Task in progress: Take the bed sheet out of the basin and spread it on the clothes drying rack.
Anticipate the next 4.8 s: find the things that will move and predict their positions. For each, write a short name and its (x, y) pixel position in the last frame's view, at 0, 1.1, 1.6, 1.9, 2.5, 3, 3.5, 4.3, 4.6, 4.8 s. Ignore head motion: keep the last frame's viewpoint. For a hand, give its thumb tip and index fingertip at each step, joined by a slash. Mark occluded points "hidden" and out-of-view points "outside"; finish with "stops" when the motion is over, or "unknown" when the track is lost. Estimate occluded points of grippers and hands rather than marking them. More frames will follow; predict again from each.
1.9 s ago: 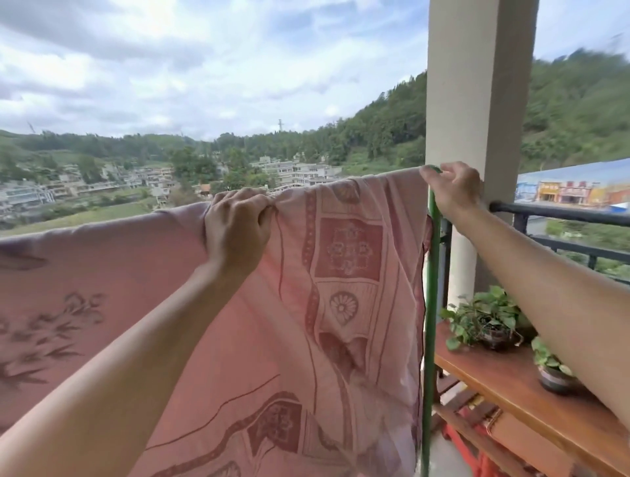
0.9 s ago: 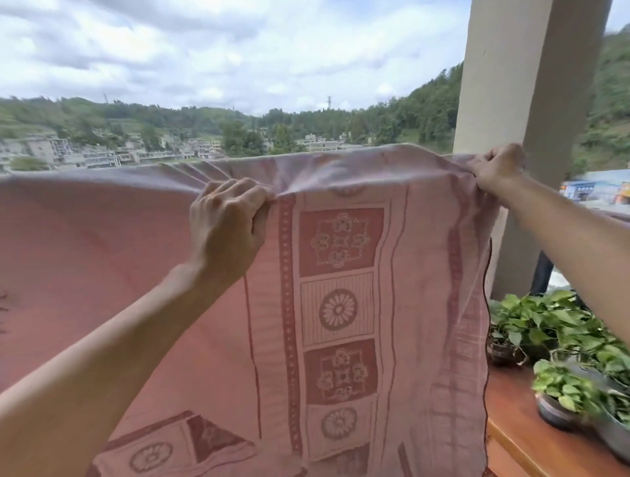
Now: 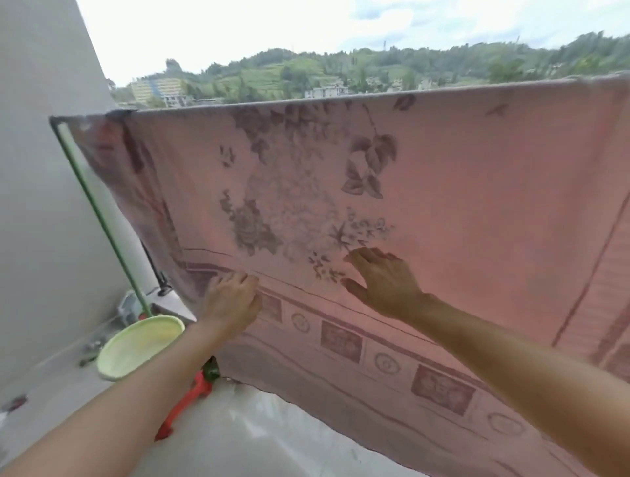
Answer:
pink patterned bed sheet: (325, 226) (325, 226) (325, 226) (325, 226) (96, 179) (53, 173) (42, 175) (56, 181) (56, 180) (49, 180)
left hand: (255, 299)/(251, 291) (31, 255)/(21, 257) (25, 211)/(21, 206) (60, 151)/(58, 142) (66, 111)/(73, 115) (23, 98)/(34, 104) (19, 108)/(26, 116) (35, 131)/(41, 135) (33, 125)/(37, 128) (29, 116)/(34, 119)
right hand: (343, 278)/(347, 257) (107, 246)/(112, 239) (75, 218)/(82, 210) (59, 163)/(64, 154) (79, 112)/(89, 113) (47, 106)/(62, 104) (35, 111)/(46, 113) (48, 122)/(54, 118) (48, 114)/(57, 116) (42, 116)/(50, 113)

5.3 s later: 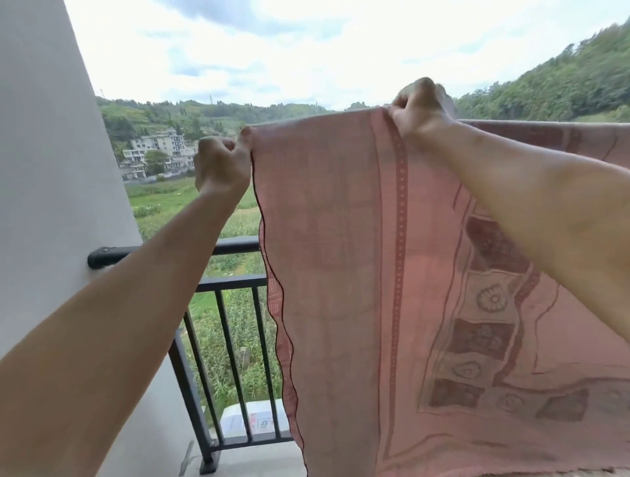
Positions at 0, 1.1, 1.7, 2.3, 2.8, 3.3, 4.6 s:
pink patterned bed sheet: (443, 295) (472, 296) (557, 302) (557, 302) (557, 302) (557, 302) outside
left hand: (249, 126)/(243, 158) (374, 165)/(361, 149) (416, 166)/(403, 153) outside outside outside outside
right hand: (388, 108)/(393, 118) (421, 147)/(426, 143) (584, 159)/(589, 151) outside outside outside outside

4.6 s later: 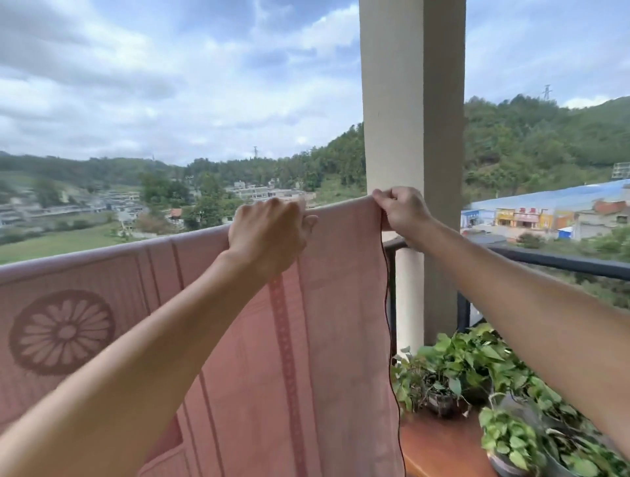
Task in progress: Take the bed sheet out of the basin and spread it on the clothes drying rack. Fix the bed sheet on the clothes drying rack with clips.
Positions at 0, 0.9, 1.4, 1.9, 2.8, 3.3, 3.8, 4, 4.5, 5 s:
pink patterned bed sheet: (226, 364) (379, 399) (379, 399) (379, 399) (379, 399) (379, 399) (236, 410) (260, 370) (304, 345) (298, 346)
white plastic clip: hidden outside outside outside (520, 416) (414, 322) (363, 240) (370, 203) (366, 201) (348, 283)
white plastic clip: hidden outside outside outside (463, 447) (366, 382) (340, 230) (334, 201) (344, 190) (352, 181)
left hand: (314, 210)/(297, 217) (560, 352)/(548, 354) outside outside (471, 451)/(460, 427) (388, 366)/(367, 348) (352, 226)/(347, 214) (360, 220)/(343, 194) (345, 220)/(344, 209) (359, 193)/(366, 186)
right hand: (373, 193)/(373, 207) (618, 380)/(622, 385) outside outside (527, 427)/(529, 416) (408, 337)/(409, 329) (348, 253)/(344, 244) (357, 217)/(358, 217) (356, 199)/(356, 198) (338, 279)/(351, 287)

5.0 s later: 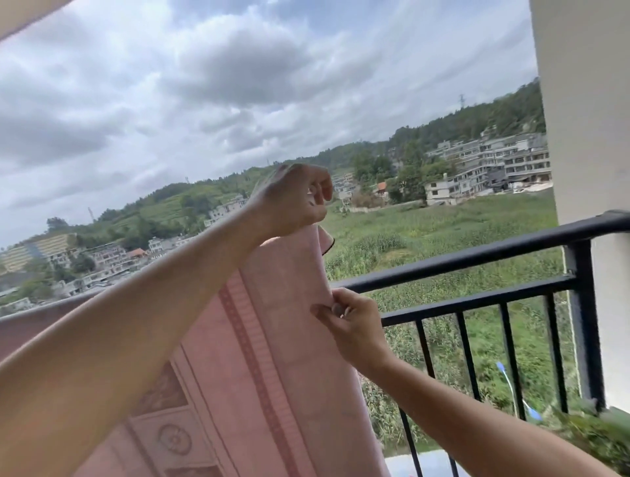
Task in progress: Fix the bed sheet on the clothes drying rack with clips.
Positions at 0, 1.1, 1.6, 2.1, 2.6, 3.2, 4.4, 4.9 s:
pink patterned bed sheet: (217, 374) (227, 374) (208, 372) (210, 384) (210, 384) (210, 384) (281, 392) (271, 401)
white plastic clip: (340, 311) (386, 319) (321, 297) (320, 312) stops
white plastic clip: (313, 198) (304, 269) (306, 268) (270, 240) outside outside outside outside
left hand: (325, 211)/(333, 201) (320, 270)/(302, 270) (317, 265)/(303, 268) (311, 238)/(304, 217) outside outside (403, 426)/(411, 433) (386, 471)/outside
right hand: (312, 307)/(326, 319) (380, 309)/(381, 299) (328, 285)/(335, 287) (356, 313)/(368, 293) outside outside outside outside

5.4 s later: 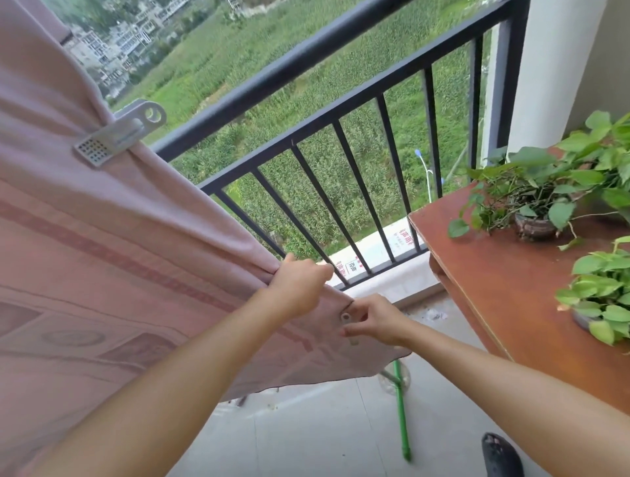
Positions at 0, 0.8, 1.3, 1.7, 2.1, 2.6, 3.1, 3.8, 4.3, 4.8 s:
pink patterned bed sheet: (138, 285) (157, 286) (149, 289) (289, 336) stops
white plastic clip: (348, 325) (352, 300) (324, 311) (328, 311) (331, 311) (331, 311) (331, 311) (331, 311) (331, 311) hidden
white plastic clip: outside outside outside outside outside outside outside outside (256, 418) hidden
white plastic clip: outside outside outside outside outside outside outside (555, 441) (198, 464) outside
left hand: (314, 283)/(323, 280) (319, 292)/(319, 298) (318, 292)/(323, 295) (378, 289)/(383, 274) (531, 410)/(536, 396) outside outside (565, 457)/(550, 442) outside/(185, 460) outside
right hand: (338, 336)/(345, 326) (362, 291)/(363, 287) (330, 315)/(329, 303) (419, 351)/(425, 326) outside outside outside outside (277, 422)/(257, 400) outside

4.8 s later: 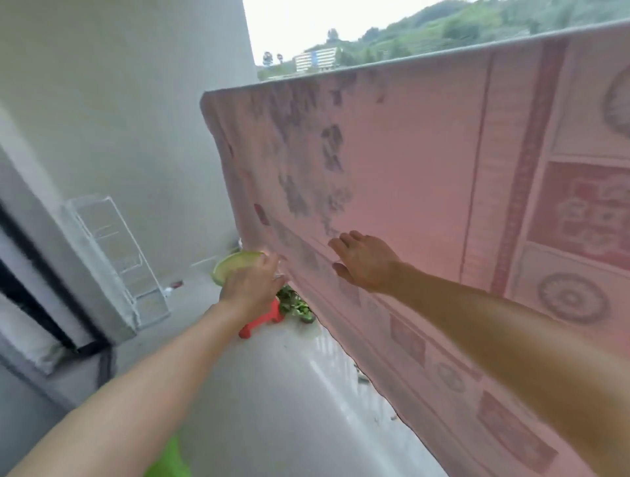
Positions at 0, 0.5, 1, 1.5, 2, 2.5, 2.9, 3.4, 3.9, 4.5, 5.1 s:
pink patterned bed sheet: (423, 197) (423, 197) (423, 197) (423, 197) (423, 197) (423, 197) (423, 197) (195, 132) (193, 125) (198, 125) (202, 128)
white plastic clip: hidden hidden hidden hidden (159, 164) (192, 148) (204, 135) (194, 111) (206, 92) (211, 95) (213, 93)
white plastic clip: (280, 270) (163, 245) (125, 211) (125, 188) (131, 173) (178, 155) (206, 136) (215, 111) (216, 120) (219, 120) (221, 121)
left hand: (286, 273)/(278, 257) (170, 240)/(154, 236) (128, 207)/(118, 206) (127, 185)/(121, 184) (131, 171)/(128, 170) (176, 152)/(176, 150) (202, 134)/(203, 132) (205, 111)/(210, 109) (205, 112)/(212, 112) (211, 115)/(211, 116) (214, 116)/(213, 118)
right hand: (334, 261)/(334, 241) (228, 227)/(229, 216) (171, 194)/(174, 186) (165, 182)/(164, 174) (158, 166)/(159, 160) (188, 147)/(193, 144) (199, 134)/(204, 131) (192, 112)/(194, 107) (205, 99)/(202, 96) (212, 98)/(209, 97) (210, 100)/(213, 99)

